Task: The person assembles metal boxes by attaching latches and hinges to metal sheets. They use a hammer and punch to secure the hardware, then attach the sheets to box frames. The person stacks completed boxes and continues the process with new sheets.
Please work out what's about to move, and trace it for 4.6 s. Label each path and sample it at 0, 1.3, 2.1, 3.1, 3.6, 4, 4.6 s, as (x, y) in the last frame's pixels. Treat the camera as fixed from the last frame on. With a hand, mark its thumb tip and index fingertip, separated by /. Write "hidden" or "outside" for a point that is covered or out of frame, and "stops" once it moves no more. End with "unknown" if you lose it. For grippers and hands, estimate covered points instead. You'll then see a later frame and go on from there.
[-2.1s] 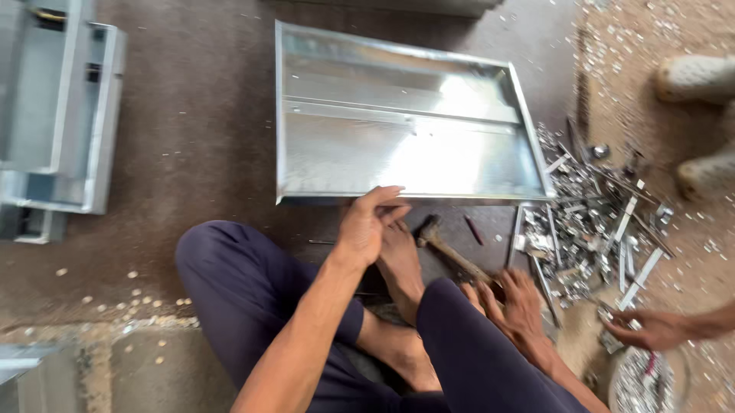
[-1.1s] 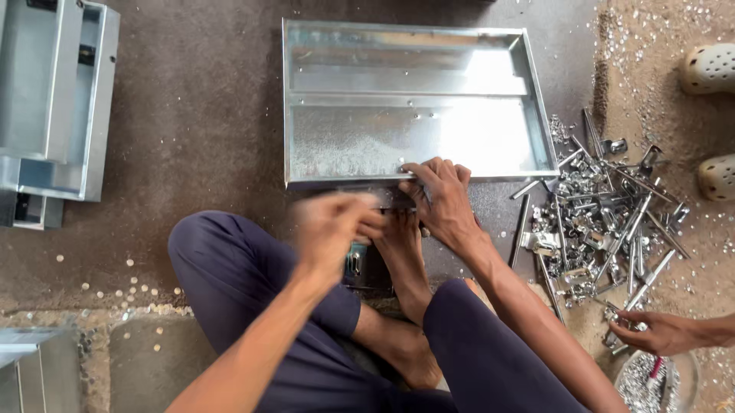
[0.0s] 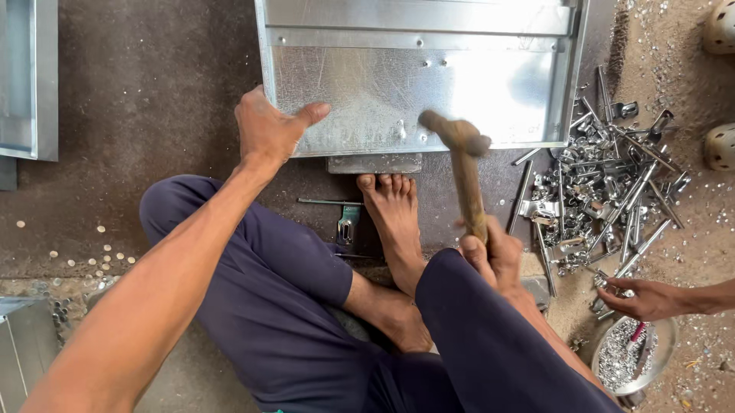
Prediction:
shallow galvanized metal tray: (419, 57) (427, 39) (426, 109) (417, 117) (417, 117) (417, 117) (407, 94)
wooden-handled hammer: (467, 184) (478, 202) (528, 246) stops
steel sliding latch bolt with hasp: (345, 213) (345, 213) (345, 213) (313, 136) (338, 82) (426, 99) (395, 61)
left hand: (329, 110)/(303, 97) (404, 141)/(395, 104) (357, 197)/(354, 175) (292, 137)/(291, 124) (326, 86)/(327, 75) (458, 135)/(462, 134) (388, 92)/(386, 85)
right hand: (466, 234)/(462, 232) (496, 249)/(504, 236) (608, 167)/(575, 172) (570, 105)/(572, 103) (553, 113)/(550, 113) (558, 116)/(558, 115) (415, 72)/(412, 76)

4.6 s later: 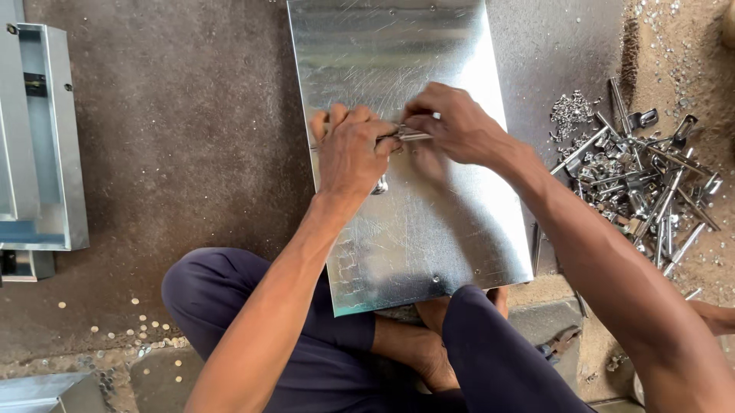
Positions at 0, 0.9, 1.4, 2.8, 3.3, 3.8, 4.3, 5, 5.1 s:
shallow galvanized metal tray: (408, 143) (402, 145) (401, 144) outside (392, 171) (386, 151) (357, 110) (361, 129) (357, 122)
wooden-handled hammer: (536, 338) (536, 338) (536, 338) (536, 338) (536, 338) (536, 338) (536, 338) (514, 250) (512, 258)
steel sliding latch bolt with hasp: (388, 139) (376, 139) (379, 144) hidden (431, 285) (436, 260) (401, 207) (411, 246) (406, 240)
left hand: (389, 143)/(386, 136) (390, 144)/(390, 133) (393, 142)/(394, 132) (536, 411)/outside (357, 289)/(377, 275) (350, 181)/(371, 169) (323, 115)/(349, 99) (346, 179)/(370, 174) (341, 174)/(365, 167)
right hand: (414, 122)/(411, 123) (417, 104)/(414, 98) (412, 143)/(421, 126) outside/(669, 248) (426, 202)/(411, 190) (448, 193)/(419, 188) (389, 181)/(423, 153) (524, 276)/(532, 273) (539, 304)/(539, 304)

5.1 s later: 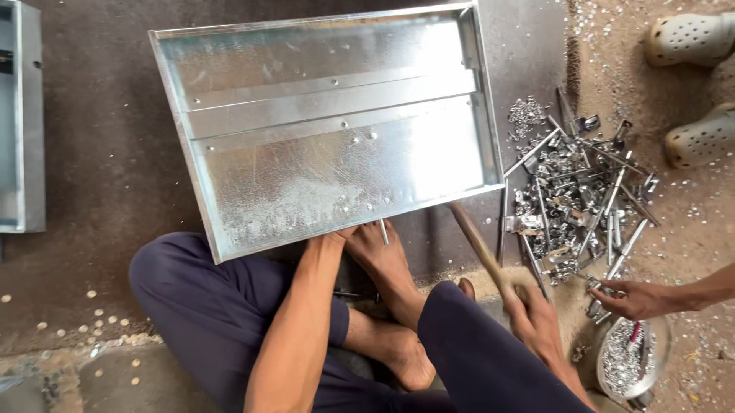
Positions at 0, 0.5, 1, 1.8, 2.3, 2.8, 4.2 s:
shallow galvanized metal tray: (335, 126) (340, 110) (346, 120) (347, 122) (392, 117) (408, 107) (395, 97)
wooden-handled hammer: (482, 250) (433, 179) (420, 164) (475, 142) (522, 134) (529, 128) (472, 138)
steel sliding latch bolt with hasp: (384, 232) (393, 218) (394, 224) (393, 227) (417, 229) (423, 220) (433, 205)
left hand: (320, 176)/(343, 169) (319, 160)/(342, 151) (322, 162)/(344, 151) (334, 170)/(355, 159) (360, 175)/(381, 165) (370, 175)/(397, 166) (393, 172)/(435, 141)
right hand: (509, 297)/(509, 298) (455, 233)/(450, 249) (453, 203)/(454, 232) (474, 210)/(479, 225) (477, 206)/(497, 198) (485, 202)/(502, 195) (468, 192)/(468, 219)

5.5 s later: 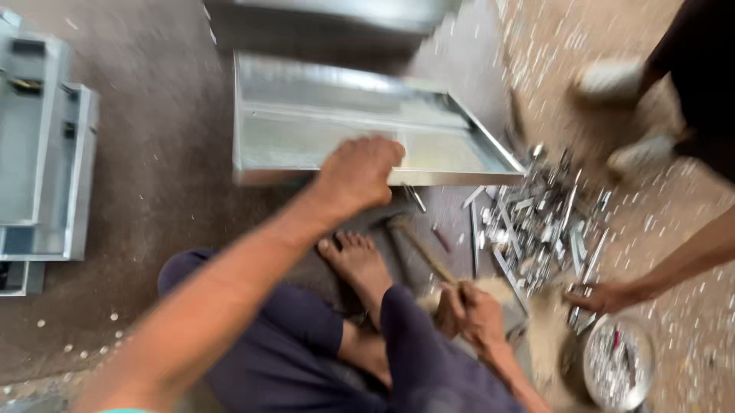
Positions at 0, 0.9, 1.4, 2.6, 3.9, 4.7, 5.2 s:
shallow galvanized metal tray: (362, 128) outside outside outside hidden hidden hidden
wooden-handled hammer: (427, 255) (336, 281) (336, 281) (336, 281) (336, 281) (336, 281) (417, 244)
flat scratched metal panel: hidden hidden hidden hidden (432, 40) (322, 138) (316, 134)
rectangular steel anvil block: hidden (308, 190) (308, 190) (308, 190) (330, 215) hidden hidden
left hand: (386, 179)/(394, 157) outside outside (194, 372)/(187, 363) (318, 220)/(346, 191) (258, 202)/(253, 188) (258, 201)/(248, 183)
right hand: (448, 283)/(454, 291) (195, 305)/(181, 289) outside outside (421, 155)/(433, 168) (422, 192)/(421, 197) (408, 259)/(421, 246)

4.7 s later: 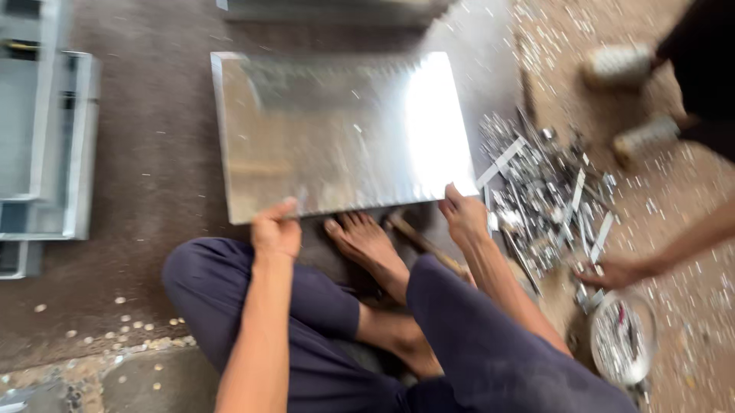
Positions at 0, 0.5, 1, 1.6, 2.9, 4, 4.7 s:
wooden-handled hammer: (427, 247) (434, 239) (516, 229) (517, 267) (535, 298) (499, 260) (523, 328)
steel sliding latch bolt with hasp: hidden (501, 223) (501, 223) (501, 223) (501, 223) (501, 223) (507, 244)
small steel latch bracket: hidden hidden hidden hidden (462, 227) (456, 219) (378, 194)
left hand: (289, 205)/(281, 191) (289, 204)/(277, 186) (299, 196)/(293, 176) (319, 213)/(314, 210) (482, 227)/(480, 219) (454, 227)/(447, 219) (382, 198)/(381, 167)
right hand: (452, 186)/(449, 191) (441, 254)/(453, 241) (522, 224)/(521, 209) (513, 281)/(516, 260) (528, 206)/(528, 207) (511, 280)/(504, 277) (517, 253)/(517, 234)

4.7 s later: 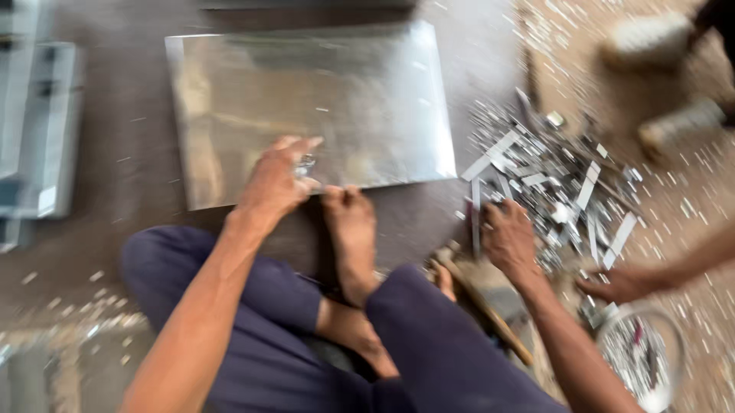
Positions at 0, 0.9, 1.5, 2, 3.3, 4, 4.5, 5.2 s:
steel sliding latch bolt with hasp: (477, 218) (333, 118) (303, 167) (276, 192) (280, 133) (291, 127) (284, 146) (291, 141)
small steel latch bracket: (304, 168) (260, 126) (269, 126) (269, 126) (269, 126) (311, 117) (302, 136) (302, 136)
small steel latch bracket: hidden (258, 154) (316, 190) (297, 225) (278, 147) (291, 142) (300, 168) (304, 164)
left hand: (312, 171)/(309, 136) (270, 152)/(262, 142) (258, 134)/(262, 128) (266, 153)/(271, 149) (293, 181)/(296, 170) (309, 178)/(319, 173) (289, 176)/(285, 164) (291, 164)/(289, 157)
right hand: (485, 228)/(487, 208) (354, 150)/(351, 147) (343, 168)/(338, 180) (313, 201)/(332, 217) (318, 160)/(305, 157) (323, 145)/(314, 151) (325, 166)/(313, 146) (343, 159)/(319, 140)

